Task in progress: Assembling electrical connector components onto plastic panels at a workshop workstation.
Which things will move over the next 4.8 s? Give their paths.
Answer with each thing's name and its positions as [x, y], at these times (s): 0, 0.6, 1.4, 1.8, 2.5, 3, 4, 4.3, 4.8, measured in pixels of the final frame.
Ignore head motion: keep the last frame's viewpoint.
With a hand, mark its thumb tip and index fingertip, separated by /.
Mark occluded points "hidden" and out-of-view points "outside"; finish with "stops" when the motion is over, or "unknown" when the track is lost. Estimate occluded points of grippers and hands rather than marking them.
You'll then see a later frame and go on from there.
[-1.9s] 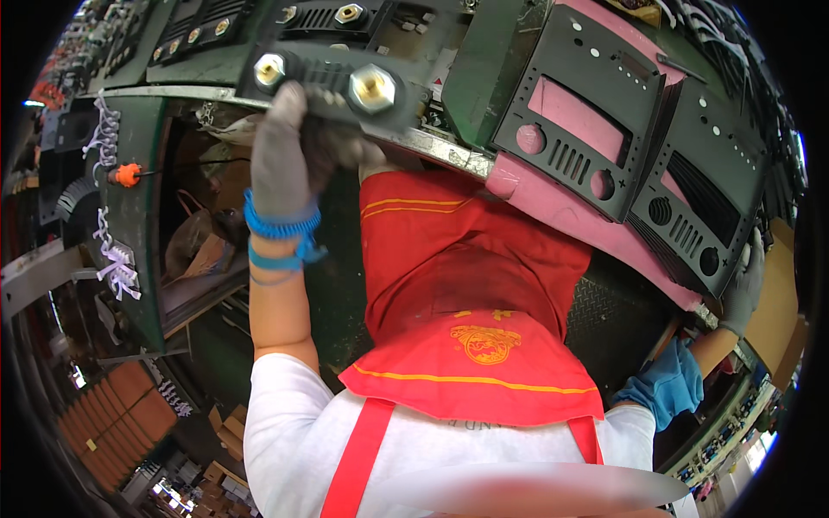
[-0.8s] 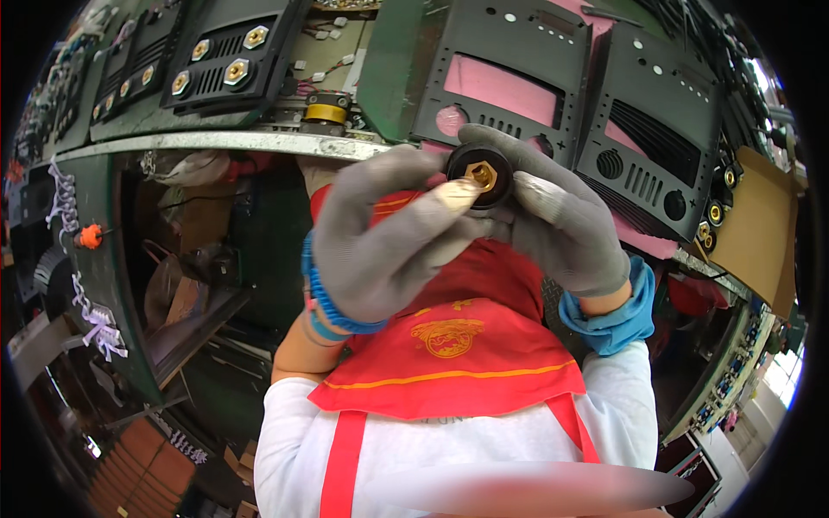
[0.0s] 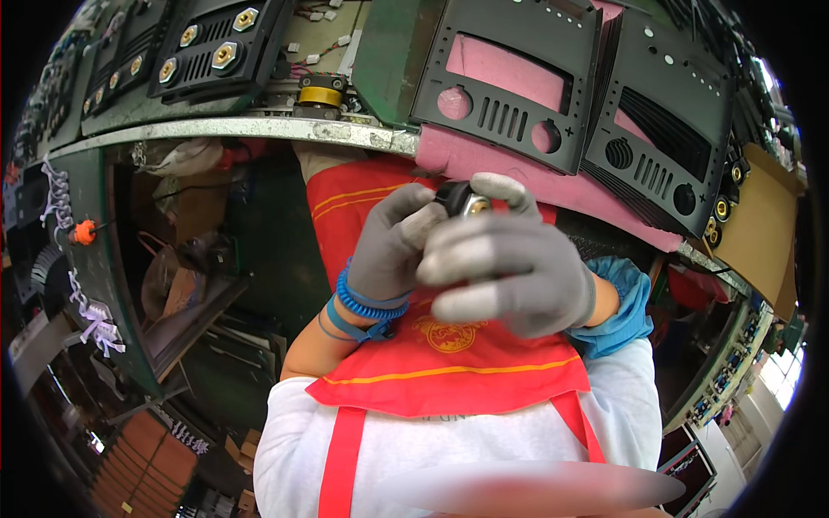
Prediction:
black plastic front panel: [512, 65] [512, 65] [512, 65] [520, 68] [498, 101] [499, 93] [489, 93] stops
black and brass connector socket: [456, 201] [448, 210] [442, 200] [445, 197] [441, 187] [443, 184] [451, 178] [448, 170] [447, 172]
silver hex nut with black collar: [469, 205] [464, 213] [515, 113] [503, 88] [450, 189] [442, 183] [448, 178] [445, 169] [444, 172]
left hand: [424, 207]/[433, 189] [418, 217]/[443, 195] [398, 198]/[442, 190] [408, 198]/[448, 191] [367, 169]/[454, 168] [413, 181]/[447, 170] [397, 173]/[459, 161] [403, 164]/[451, 164] [395, 162]/[454, 161]
right hand: [476, 292]/[448, 299] [478, 240]/[478, 205] [507, 152]/[527, 124] [506, 111]/[517, 91] [468, 223]/[467, 190] [472, 217]/[454, 182] [475, 206]/[469, 166] [452, 210]/[451, 168] [467, 202]/[456, 165]

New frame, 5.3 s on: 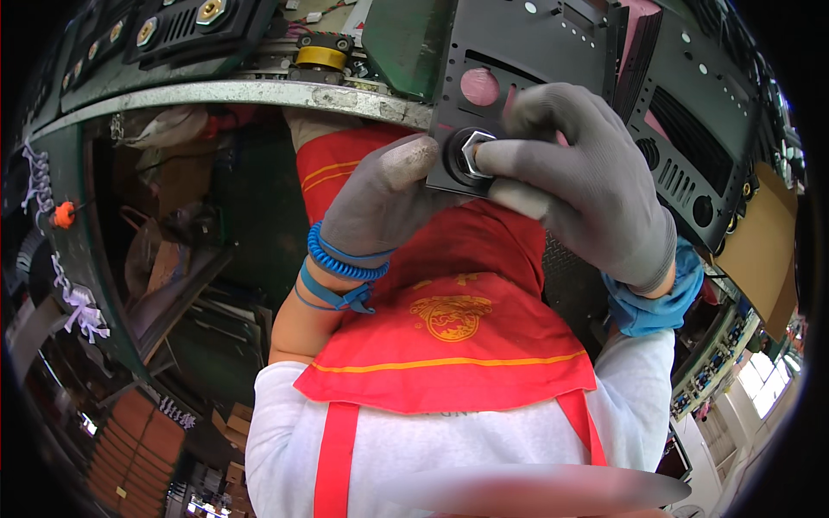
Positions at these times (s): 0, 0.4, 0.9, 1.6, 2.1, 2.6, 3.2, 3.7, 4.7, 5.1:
black and brass connector socket: [473, 154] [469, 150] [475, 150] [475, 147] [476, 143] [475, 144] [477, 145] [480, 142] [454, 144] [433, 124]
silver hex nut with black collar: [474, 154] [469, 150] [473, 150] [473, 148] [473, 144] [474, 146] [474, 147] [473, 142] [454, 144] [433, 124]
left hand: [407, 134]/[472, 138] [399, 148]/[471, 141] [425, 141]/[466, 141] [473, 178]/[478, 142] [425, 140]/[487, 133] [414, 138]/[478, 125] [412, 125]/[474, 117] [439, 138]/[475, 121] [377, 134]/[411, 124] [380, 106]/[380, 111]
right hand: [502, 195]/[505, 147] [463, 193]/[473, 138] [494, 192]/[493, 148] [482, 212]/[485, 159] [491, 189]/[492, 141] [503, 184]/[500, 148] [504, 175]/[491, 141] [489, 204]/[484, 146] [665, 170]/[683, 164] [723, 211]/[736, 216]

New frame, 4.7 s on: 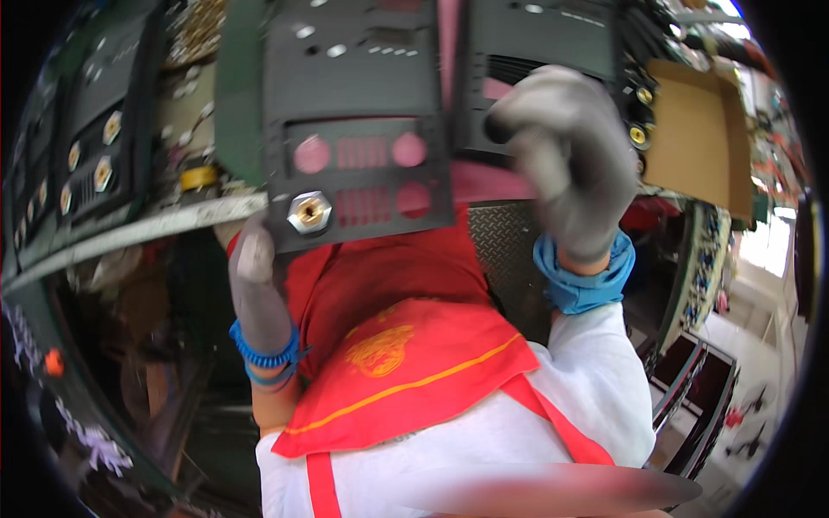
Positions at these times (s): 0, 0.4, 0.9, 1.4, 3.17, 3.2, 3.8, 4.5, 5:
black plastic front panel: [356, 110] [351, 107] [345, 103] [345, 103] [345, 103] [342, 107] [340, 133] [340, 125] [348, 119]
black and brass connector socket: [308, 212] [281, 207] [283, 206] [283, 206] [283, 206] [281, 205] [261, 210] [262, 210] [270, 202]
silver hex nut with black collar: [308, 212] [281, 207] [283, 206] [283, 206] [283, 206] [281, 205] [261, 210] [262, 210] [270, 202]
black and brass connector socket: hidden [640, 136] [652, 135] [330, 243] [356, 270] [364, 259] [367, 241] [369, 224] [382, 211]
silver hex nut with black collar: hidden hidden hidden hidden [375, 226] [376, 228] [346, 162] [364, 227] [371, 219]
left hand: [254, 227]/[283, 203] [245, 205]/[254, 204] [175, 253]/[162, 232] [361, 271]/[339, 265] [331, 276]/[346, 258] [340, 268]/[355, 252] [325, 257]/[364, 214] [324, 201]/[359, 184] [338, 208]/[355, 185]
right hand: [498, 141]/[515, 124] [635, 131]/[653, 129] [648, 130]/[661, 118] [394, 231]/[330, 182] [388, 253]/[383, 232] [388, 253]/[385, 231] [361, 184]/[357, 161] [405, 257]/[380, 230] [402, 236]/[379, 218]

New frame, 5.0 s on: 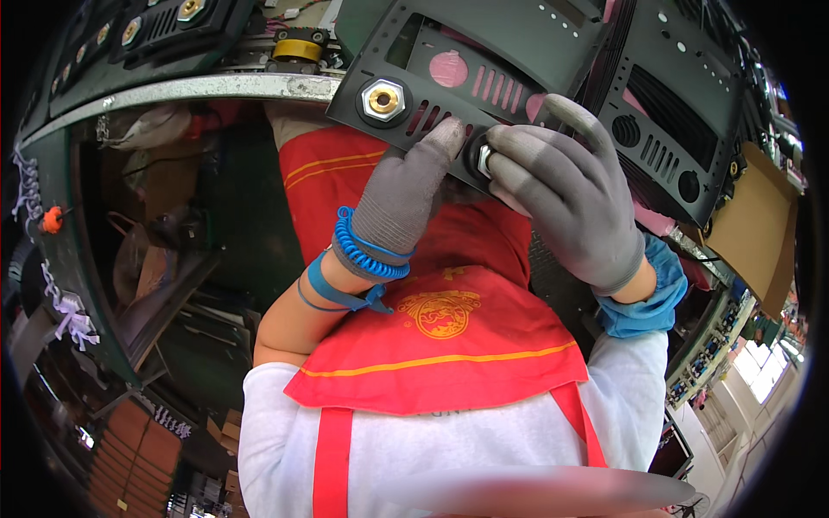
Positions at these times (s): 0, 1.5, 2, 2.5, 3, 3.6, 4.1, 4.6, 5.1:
black plastic front panel: [482, 58] outside outside outside outside stops
black and brass connector socket: [382, 100] [300, 51] [199, 7] outside stops
silver hex nut with black collar: [382, 100] [300, 51] [199, 7] outside stops
black and brass connector socket: [486, 159] [432, 102] [304, 3] outside stops
silver hex nut with black collar: [486, 159] [436, 104] [305, 3] outside stops
black and brass connector socket: hidden hidden hidden hidden hidden hidden [694, 164] [528, 133] [458, 146]
left hand: [443, 138]/[462, 124] [395, 93]/[402, 71] [176, 33]/[149, 25] [185, 35]/[159, 27] [477, 124]/[503, 94] [464, 169]/[462, 156] [541, 202]/[560, 147] [525, 195]/[516, 130] [459, 190]/[427, 152]
right hand: [510, 189]/[498, 161] [449, 159]/[431, 99] outside [172, 8]/outside [721, 200]/[731, 176] [693, 215]/[703, 200] [705, 217]/[701, 106] [586, 120]/[522, 108] [509, 197]/[490, 199]

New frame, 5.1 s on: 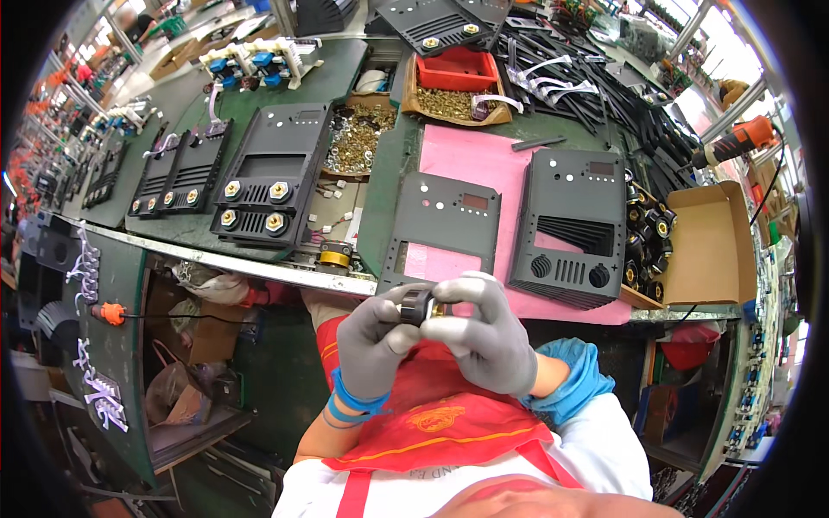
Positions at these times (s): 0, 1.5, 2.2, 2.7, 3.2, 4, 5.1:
black plastic front panel: [442, 237] [442, 259] [441, 270] [440, 262] [441, 263] [442, 243] [452, 246]
black and brass connector socket: [417, 308] [412, 327] [418, 334] [424, 331] [425, 330] [424, 309] [439, 308]
silver hex nut with black collar: [429, 308] [431, 319] [442, 320] [446, 307] [448, 307] [418, 310] [430, 309]
left hand: [420, 329]/[405, 314] [381, 332]/[407, 328] [385, 335]/[415, 331] [384, 328]/[422, 315] [384, 333]/[429, 323] [396, 307]/[428, 299] [404, 309]/[437, 299]
right hand: [451, 329]/[432, 328] [437, 338]/[435, 321] [448, 338]/[445, 323] [449, 322]/[445, 303] [452, 324]/[450, 305] [430, 321]/[424, 308] [439, 322]/[427, 299]

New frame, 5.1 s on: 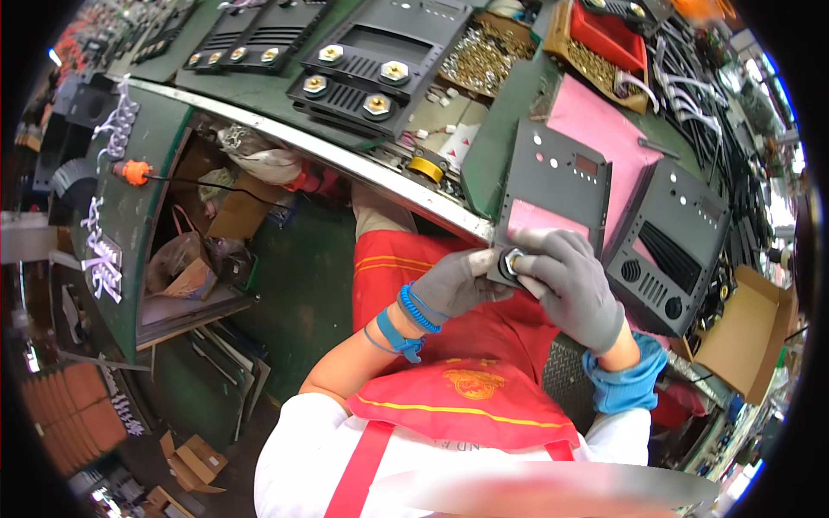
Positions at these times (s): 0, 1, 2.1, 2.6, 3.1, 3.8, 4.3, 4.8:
black plastic front panel: [554, 207] [538, 205] [537, 197] stops
black and brass connector socket: [513, 264] [453, 233] [487, 234] stops
silver hex nut with black collar: [513, 264] [453, 233] [487, 234] stops
black and brass connector socket: hidden [724, 292] [536, 277] [518, 290] [501, 295] [505, 301] [507, 309] [501, 308]
silver hex nut with black collar: hidden hidden [549, 281] [520, 292] [515, 301] [515, 303] [523, 312] [525, 333]
left hand: [485, 253]/[519, 254] [451, 224]/[445, 232] [527, 315]/[520, 281] [487, 293]/[515, 270] [479, 295]/[494, 282] [487, 281]/[521, 297] [490, 301]/[506, 301] [475, 299]/[501, 305]
right hand: [523, 283]/[523, 254] [720, 294]/[734, 281] [538, 299]/[561, 259] [553, 294]/[550, 279] [506, 333]/[527, 302] [516, 333]/[530, 310] [512, 344]/[531, 317] [514, 352]/[536, 330]

